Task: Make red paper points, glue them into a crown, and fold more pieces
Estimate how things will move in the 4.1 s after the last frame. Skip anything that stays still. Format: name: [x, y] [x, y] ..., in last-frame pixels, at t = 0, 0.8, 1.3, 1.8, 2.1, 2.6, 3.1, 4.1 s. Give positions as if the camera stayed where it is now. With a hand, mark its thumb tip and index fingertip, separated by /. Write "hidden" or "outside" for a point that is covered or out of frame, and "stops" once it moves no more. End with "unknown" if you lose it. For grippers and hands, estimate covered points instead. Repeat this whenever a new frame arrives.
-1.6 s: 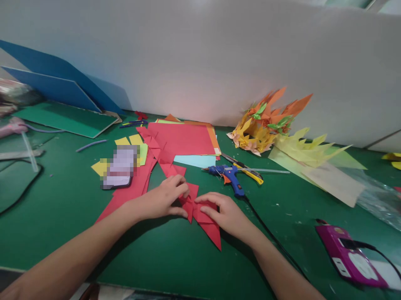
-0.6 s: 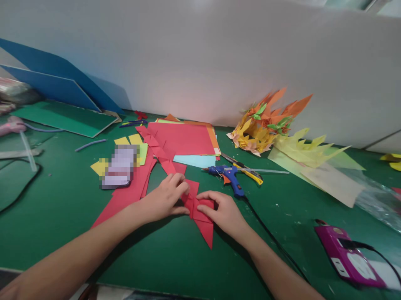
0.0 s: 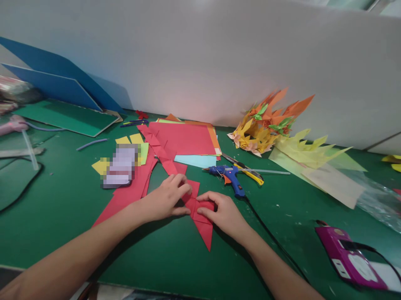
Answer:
blue hot glue gun: [230, 176] [230, 176] [230, 175] [227, 175] [224, 179] [227, 177] [224, 187] [220, 191]
right hand: [200, 209]/[196, 203] [198, 210]/[198, 208] [230, 180]/[234, 179] [230, 183]/[231, 178] [229, 181]/[229, 185] [226, 187]/[233, 184] [221, 197]/[225, 195] [228, 200]/[225, 199]

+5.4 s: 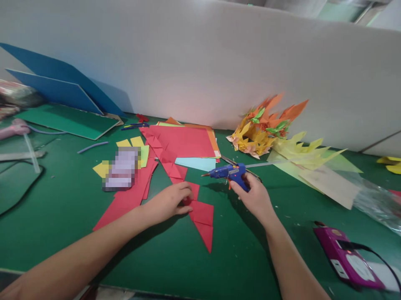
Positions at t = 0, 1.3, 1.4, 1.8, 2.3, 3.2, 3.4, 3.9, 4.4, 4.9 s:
red folded paper crown strip: [180, 185] [180, 184] [180, 184] [181, 182] [180, 181] [179, 173] [176, 171] [178, 173] stops
left hand: [191, 207]/[191, 204] [190, 209]/[189, 206] [191, 209]/[190, 205] [190, 209]/[190, 204] [173, 174]/[164, 159] [172, 167]/[156, 155] [173, 162]/[166, 157] [178, 168]/[170, 162] [178, 171]/[173, 164] [172, 162]/[168, 153]
right hand: [232, 181]/[234, 180] [193, 206]/[196, 194] [194, 206]/[197, 196] [194, 203]/[196, 194] [192, 198]/[191, 190] [183, 183]/[183, 178] [182, 183]/[183, 177] [181, 179]/[184, 170] [183, 179]/[192, 185] [206, 159]/[203, 151]

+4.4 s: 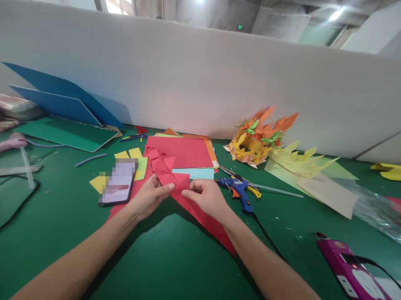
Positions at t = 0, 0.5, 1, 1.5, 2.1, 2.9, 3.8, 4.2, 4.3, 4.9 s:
red folded paper crown strip: [179, 187] [180, 187] [183, 185] [189, 189] [191, 212] [192, 212] [191, 216] [194, 217] stops
left hand: [177, 184]/[173, 177] [172, 176]/[167, 166] [167, 177]/[162, 167] [155, 168]/[175, 171] [173, 180]/[171, 200] [173, 186]/[177, 192] [174, 198]/[177, 200] [169, 201]/[176, 205] [170, 201]/[177, 205] [178, 214]/[184, 209]
right hand: [182, 193]/[191, 199] [204, 172]/[202, 163] [195, 226]/[191, 204] [220, 197]/[222, 195] [218, 198]/[213, 192] [219, 197]/[214, 200] [215, 202]/[215, 206] [211, 207]/[203, 211] [211, 207]/[203, 215] [205, 228]/[198, 212]

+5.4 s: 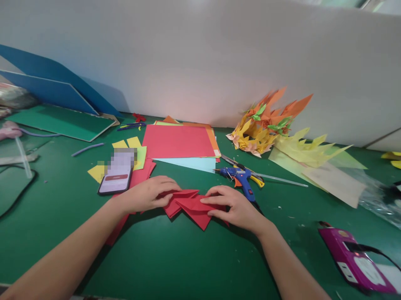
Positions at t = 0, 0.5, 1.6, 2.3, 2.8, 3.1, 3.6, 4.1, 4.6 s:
left hand: [172, 195]/[182, 195] [181, 210]/[180, 201] [184, 207]/[185, 204] [190, 210]/[186, 206] [189, 209]/[185, 205] [190, 207]/[186, 206] [186, 204]/[183, 207] [179, 205]/[183, 207] [176, 199]/[180, 204]
right hand: [208, 211]/[199, 203] [204, 210]/[199, 201] [203, 208]/[200, 201] [199, 208]/[203, 207] [200, 208]/[204, 204] [200, 208]/[202, 203] [199, 207]/[198, 206] [198, 208]/[198, 206] [239, 187]/[246, 187]

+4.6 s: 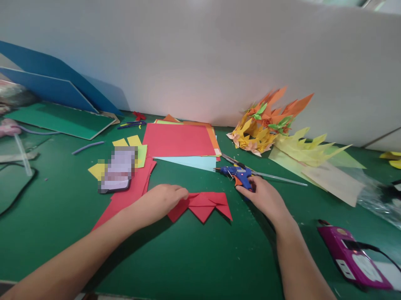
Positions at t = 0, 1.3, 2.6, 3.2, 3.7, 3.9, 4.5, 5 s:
blue hot glue gun: [240, 176] [217, 193] [221, 193] [223, 189] [238, 172] [239, 169] [236, 172] [235, 172]
left hand: [176, 197]/[180, 202] [180, 204]/[182, 202] stops
right hand: [239, 185]/[246, 186] [214, 200]/[215, 203] [218, 200]/[217, 202] [219, 197]/[218, 201] [232, 183]/[238, 175] [236, 175]/[242, 174] [237, 175]/[243, 179] [199, 209]/[203, 204]

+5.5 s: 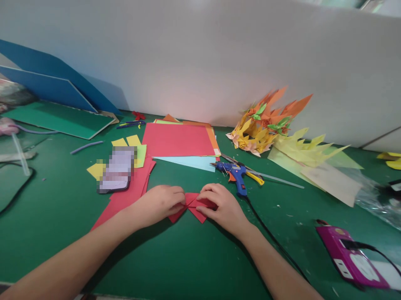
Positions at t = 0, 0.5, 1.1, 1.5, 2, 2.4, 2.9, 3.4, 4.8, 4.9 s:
red folded paper crown strip: [192, 204] [191, 203] [191, 203] [191, 202] [191, 203] [192, 203] [196, 204] [203, 209] [197, 161] [195, 152]
right hand: [197, 205]/[197, 203] [197, 204]/[196, 201] [194, 206]/[194, 201] [191, 204]/[190, 205] [193, 204]/[188, 206] [198, 200]/[192, 203] [212, 197]/[203, 182] [214, 193]/[208, 178] [226, 157]/[224, 158] [222, 147]/[224, 144]

